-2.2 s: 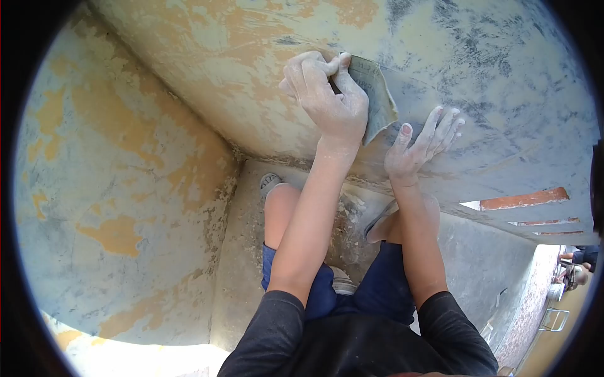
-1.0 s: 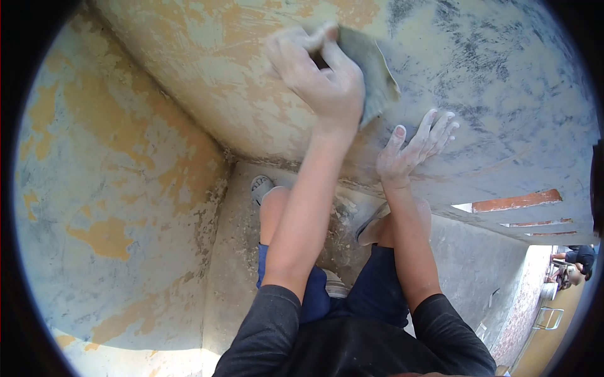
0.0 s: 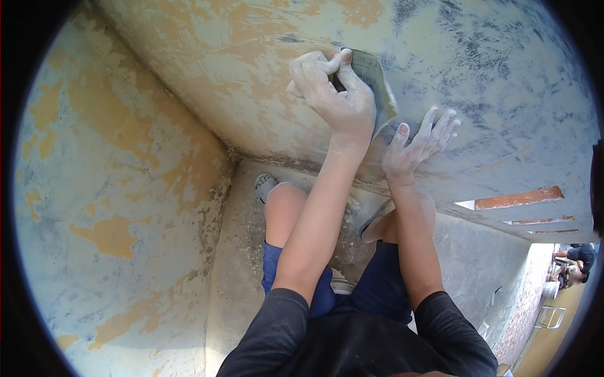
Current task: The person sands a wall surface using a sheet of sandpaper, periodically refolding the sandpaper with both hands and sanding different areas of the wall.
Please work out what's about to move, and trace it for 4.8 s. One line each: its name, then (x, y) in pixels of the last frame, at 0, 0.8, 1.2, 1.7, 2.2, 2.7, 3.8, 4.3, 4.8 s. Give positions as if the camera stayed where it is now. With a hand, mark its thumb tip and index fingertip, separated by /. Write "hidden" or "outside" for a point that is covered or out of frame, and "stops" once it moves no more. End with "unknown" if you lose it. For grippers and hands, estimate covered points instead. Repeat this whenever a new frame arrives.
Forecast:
folded gray-green sandpaper sheet: (377, 90) (378, 87) (373, 84) (370, 66) (370, 80) (381, 85) (379, 87) (374, 68) (367, 55)
left hand: (344, 56)/(344, 59) (342, 50)/(343, 60) (340, 45)/(335, 55) (331, 35)/(332, 42) (341, 45)/(340, 54) (346, 50)/(343, 57) (344, 56)/(349, 64) (336, 34)/(333, 40) (322, 24)/(324, 34)

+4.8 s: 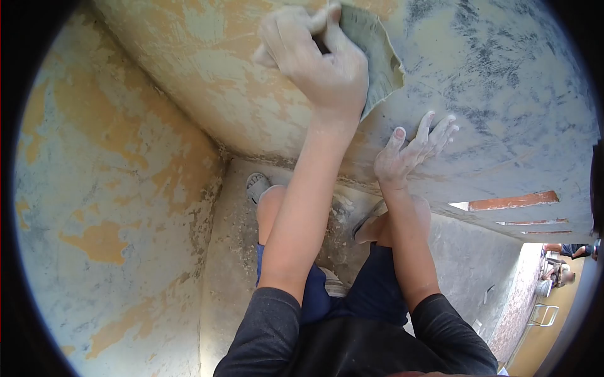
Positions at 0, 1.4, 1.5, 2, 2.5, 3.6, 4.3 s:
folded gray-green sandpaper sheet: (374, 55) (385, 92) (367, 62) (373, 64) (389, 93) (383, 118) (336, 138)
left hand: (326, 19)/(330, 30) (347, 51)/(347, 56) (331, 28)/(330, 31) (328, 30)/(328, 35) (354, 58)/(358, 69) (365, 81)/(359, 91) (284, 103)/(311, 93)

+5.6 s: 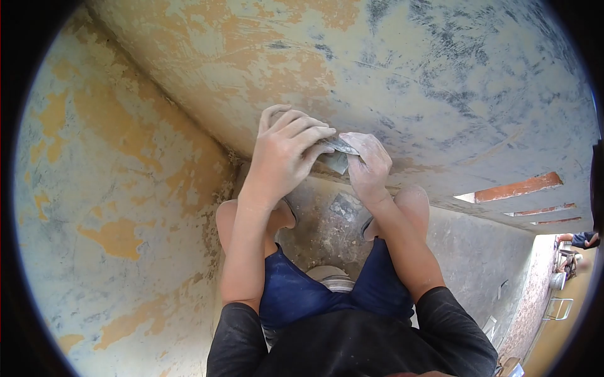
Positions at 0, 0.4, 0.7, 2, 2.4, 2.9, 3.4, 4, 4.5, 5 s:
folded gray-green sandpaper sheet: (338, 152) (344, 148) (339, 129) (348, 120) (350, 108) (355, 93) (354, 94) (362, 107) (357, 111) (362, 99)
left hand: (323, 143)/(331, 133) (329, 134)/(331, 129) (319, 113)/(321, 108) (321, 109)/(324, 110) (322, 94)/(320, 94) (331, 74)/(323, 83) (327, 74)/(320, 87) (336, 89)/(331, 102) (336, 90)/(330, 101) (331, 79)/(324, 91)
right hand: (349, 148)/(346, 137) (343, 141)/(355, 127) (335, 140)/(346, 132) (356, 132)/(370, 136) (355, 123)/(361, 125) (352, 114)/(358, 108) (363, 111)/(365, 108) (364, 126)/(366, 122) (366, 123)/(369, 119) (362, 120)/(367, 120)

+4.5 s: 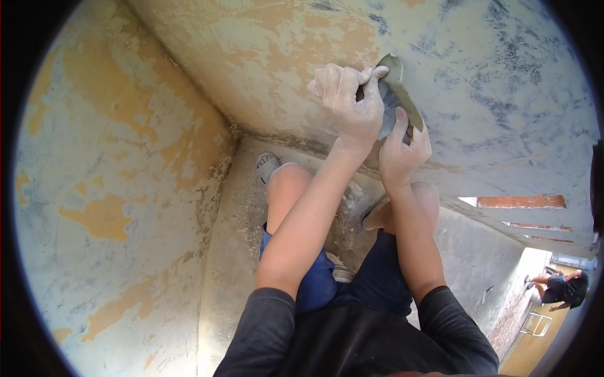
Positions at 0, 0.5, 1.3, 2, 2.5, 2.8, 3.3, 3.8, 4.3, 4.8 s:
folded gray-green sandpaper sheet: (393, 97) (400, 85) (404, 95) (403, 79) (400, 89) (400, 71) (402, 77) (398, 91) (382, 95) (380, 87)
left hand: (374, 70)/(368, 81) (372, 57)/(365, 68) (378, 77)/(368, 84) (372, 56)/(364, 66) (374, 66)/(364, 76) (372, 51)/(361, 63) (374, 54)/(362, 65) (375, 65)/(363, 78) (366, 70)/(355, 84) (369, 60)/(356, 74)
right hand: (398, 111)/(402, 108) (392, 107)/(397, 108) (392, 115)/(396, 117) (390, 100)/(394, 96) (385, 104)/(388, 102) (390, 88)/(395, 83) (389, 98)/(393, 91) (383, 106)/(387, 101) (380, 107)/(384, 104) (381, 100)/(383, 99)

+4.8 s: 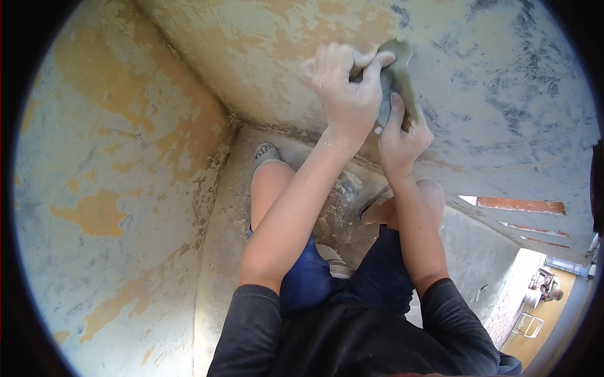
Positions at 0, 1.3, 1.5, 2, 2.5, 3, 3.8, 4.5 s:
folded gray-green sandpaper sheet: (394, 82) (400, 86) (418, 71) (409, 92) (401, 94) (404, 90) (379, 126) (367, 119)
left hand: (384, 53)/(371, 67) (387, 58)/(375, 72) (392, 44)/(380, 58) (386, 64)/(377, 78) (384, 69)/(375, 82) (385, 60)/(380, 72) (369, 139)/(378, 147) (368, 144)/(364, 146)
right hand: (393, 95)/(395, 94) (389, 100)/(393, 95) (395, 95)/(398, 90) (392, 106)/(397, 103) (393, 109)/(395, 111) (402, 103)/(403, 98) (401, 153)/(384, 132) (406, 109)/(370, 98)

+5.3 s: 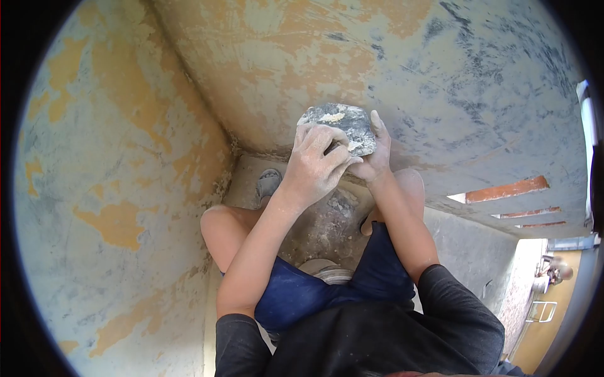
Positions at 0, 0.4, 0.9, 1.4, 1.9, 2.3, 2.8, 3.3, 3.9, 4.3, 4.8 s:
folded gray-green sandpaper sheet: (340, 127) (356, 129) (352, 132) (366, 131) (389, 89) (381, 90) (380, 89) (396, 109) (364, 88) (359, 86) (373, 96)
left hand: (352, 162)/(342, 158) (360, 158)/(350, 141) (353, 140)/(341, 111) (360, 137)/(360, 123) (336, 97)/(287, 64) (341, 97)/(258, 74) stops
right hand: (371, 112)/(341, 107) (371, 131)/(349, 120) (349, 149)/(348, 125) (352, 154)/(357, 129) (388, 109)/(377, 76) (386, 107)/(371, 79) (388, 103)/(373, 75) (399, 121)/(387, 96) (374, 108)/(360, 81) (370, 106)/(356, 80) (380, 109)/(365, 85)

